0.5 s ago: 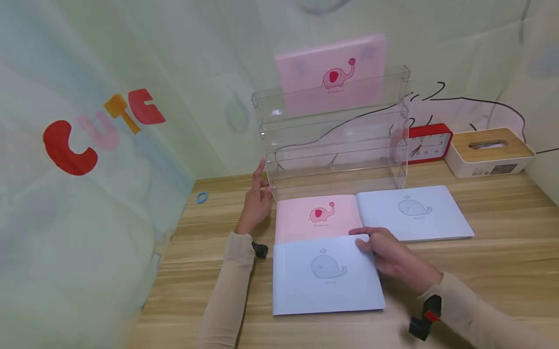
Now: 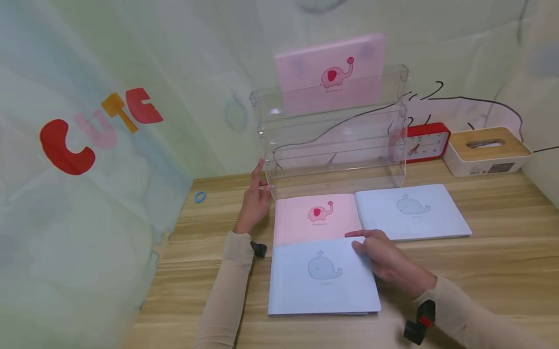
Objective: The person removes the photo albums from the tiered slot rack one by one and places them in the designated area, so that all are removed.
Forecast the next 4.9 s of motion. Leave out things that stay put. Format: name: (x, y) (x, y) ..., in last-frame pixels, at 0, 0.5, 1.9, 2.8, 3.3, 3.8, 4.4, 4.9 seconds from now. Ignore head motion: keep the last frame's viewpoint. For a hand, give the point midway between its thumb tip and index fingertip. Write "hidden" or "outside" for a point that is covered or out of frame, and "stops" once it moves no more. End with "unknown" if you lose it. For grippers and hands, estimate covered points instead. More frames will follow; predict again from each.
right hand: (336, 239) (338, 229) (362, 152) (370, 116) (377, 93) (377, 76) (374, 61) unknown

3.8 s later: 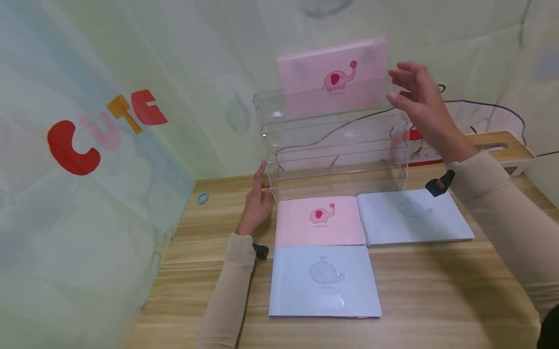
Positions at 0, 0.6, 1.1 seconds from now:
right hand: (380, 80) (377, 65) unknown

